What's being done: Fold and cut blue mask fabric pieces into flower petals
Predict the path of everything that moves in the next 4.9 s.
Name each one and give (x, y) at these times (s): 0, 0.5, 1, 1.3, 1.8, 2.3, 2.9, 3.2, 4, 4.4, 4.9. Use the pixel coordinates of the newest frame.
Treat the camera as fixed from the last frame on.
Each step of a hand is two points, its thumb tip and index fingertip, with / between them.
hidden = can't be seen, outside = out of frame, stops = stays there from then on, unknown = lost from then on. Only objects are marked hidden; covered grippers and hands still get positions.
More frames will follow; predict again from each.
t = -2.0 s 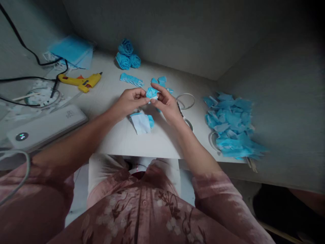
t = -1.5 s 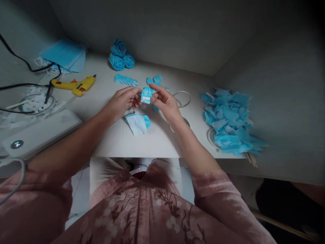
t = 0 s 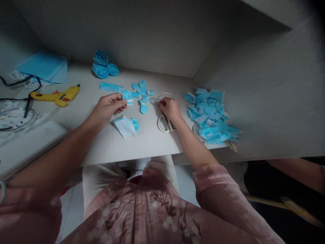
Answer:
folded blue fabric petal: (128, 98) (128, 97) (132, 100) (162, 133) (172, 140) (170, 138) (168, 138) (169, 130) (163, 134) (165, 106) (145, 102)
thin white tape roll: (166, 100) (166, 102) (162, 101) (162, 101) (162, 101) (175, 103) (173, 84) (172, 94) stops
white-handled scissors: (166, 120) (166, 120) (166, 120) (166, 120) (165, 118) (171, 124) (172, 123) (168, 117) (173, 120) (172, 109) (172, 109)
small white tape strip: hidden hidden (173, 111) (172, 112) (171, 113) (178, 104) (171, 80) (178, 105) (173, 115) (182, 106) (153, 99)
left hand: (128, 103)/(124, 105) (128, 103)/(125, 104) (130, 105)/(126, 106) (155, 136)/(155, 137) (166, 140)/(166, 142) (166, 137)/(164, 139) (164, 136)/(164, 139) (165, 129)/(164, 132) (162, 133)/(160, 135) (164, 110)/(156, 114) (144, 105)/(136, 112)
right hand: (161, 104)/(160, 103) (164, 102)/(161, 102) (174, 111)/(171, 104) (172, 113)/(173, 106) (174, 112)/(176, 106) (181, 103)/(182, 99) (174, 80)/(174, 80) (180, 102)/(174, 101) (175, 114)/(175, 115) (185, 102)/(181, 102) (154, 96)/(149, 86)

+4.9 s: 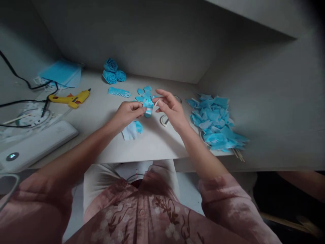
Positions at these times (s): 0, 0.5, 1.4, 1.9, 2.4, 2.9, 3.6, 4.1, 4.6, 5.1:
folded blue fabric petal: (148, 106) (148, 103) (146, 109) (144, 111) (142, 107) (142, 108) (142, 108) (139, 107) (143, 109) (143, 109)
small white tape strip: (156, 104) (150, 98) (146, 103) (149, 100) (148, 103) hidden hidden hidden hidden hidden
left hand: (148, 109)/(139, 116) (147, 111)/(145, 113) (144, 112)/(141, 117) (143, 114)/(138, 117) (143, 110)/(136, 114) (144, 110)/(137, 114) (142, 107)/(139, 114) (138, 106)/(137, 114) (139, 107)/(136, 115) (144, 111)/(139, 112)
right hand: (157, 101)/(153, 91) (146, 94)/(147, 85) (146, 101)/(144, 97) (151, 100)/(147, 97) (152, 102)/(150, 106) (148, 104)/(146, 109) (146, 106)/(143, 108) (145, 109)/(139, 108) (143, 108)/(144, 95) (142, 108)/(143, 96)

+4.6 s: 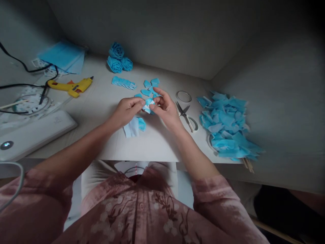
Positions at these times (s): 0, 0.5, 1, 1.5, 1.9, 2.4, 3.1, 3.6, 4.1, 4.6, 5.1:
folded blue fabric petal: (148, 105) (148, 105) (148, 105) (148, 103) (168, 94) (166, 98) (163, 93) hidden hidden hidden hidden
left hand: (145, 102)/(140, 111) (149, 107)/(143, 108) (147, 107)/(143, 108) (144, 105)/(142, 106) (132, 91)/(135, 94) (127, 84)/(131, 92) (127, 86)/(131, 94) (107, 78)/(115, 84) (105, 78)/(112, 86) (111, 83)/(115, 87) (120, 91)/(122, 88)
right hand: (149, 104)/(151, 89) (148, 104)/(150, 90) (151, 103)/(149, 91) (152, 102)/(150, 91) (174, 92)/(174, 82) (175, 99)/(172, 90) (170, 102)/(167, 94) (154, 114)/(157, 92) (146, 89)/(147, 76) (156, 90)/(152, 94) (143, 123)/(131, 112)

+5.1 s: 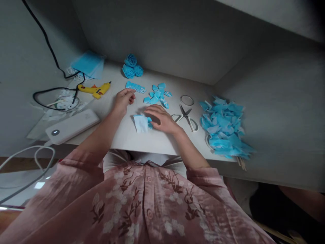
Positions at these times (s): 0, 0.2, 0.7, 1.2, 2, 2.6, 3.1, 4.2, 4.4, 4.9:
blue and white mask fabric piece: (141, 123) (141, 123) (145, 109) (150, 107) (151, 113) (151, 109) (145, 112) (145, 112) (146, 108) (143, 108)
blue mask fabric piece: (149, 123) (150, 116) (151, 97) (156, 96) (159, 99) (169, 96) (168, 97) (165, 98) (165, 99) (156, 113)
left hand: (133, 95)/(135, 92) (136, 95)/(138, 94) (140, 86)/(148, 93) (149, 105)/(146, 101) (146, 106)/(147, 104) (144, 104)/(146, 103) (144, 99)/(140, 104) (142, 102)/(142, 104) (145, 101)/(142, 105) (144, 101)/(145, 92)
right hand: (151, 121)/(142, 112) (147, 124)/(138, 122) (150, 101)/(150, 102) (158, 99)/(157, 103) (165, 96)/(164, 101) (175, 92)/(173, 98) (174, 94)/(173, 97) (171, 94)/(169, 97) (170, 95)/(169, 97) (157, 106)/(153, 99)

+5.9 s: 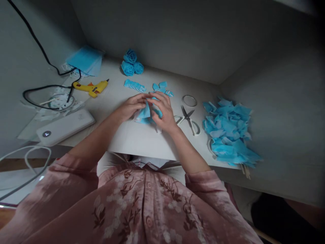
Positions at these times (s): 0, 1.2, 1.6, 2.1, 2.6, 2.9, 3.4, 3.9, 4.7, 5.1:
blue and white mask fabric piece: (144, 112) (136, 119) (136, 119) (136, 118) (139, 120) (139, 120) (141, 120) (143, 120) stops
left hand: (147, 107)/(150, 97) (134, 88)/(136, 93) (133, 78)/(136, 94) (130, 111)/(130, 116) (136, 120)/(136, 119) (135, 119)/(136, 119) (133, 118)/(135, 119) (137, 117)/(136, 114) (136, 116)/(136, 116) (136, 117)/(137, 121)
right hand: (149, 112)/(144, 102) (160, 102)/(156, 99) (142, 107)/(144, 113) (137, 110)/(141, 115) (139, 115)/(142, 119) (136, 117)/(140, 119) (141, 117)/(143, 119) (142, 115)/(145, 119) (142, 114)/(145, 118) (144, 113)/(145, 118)

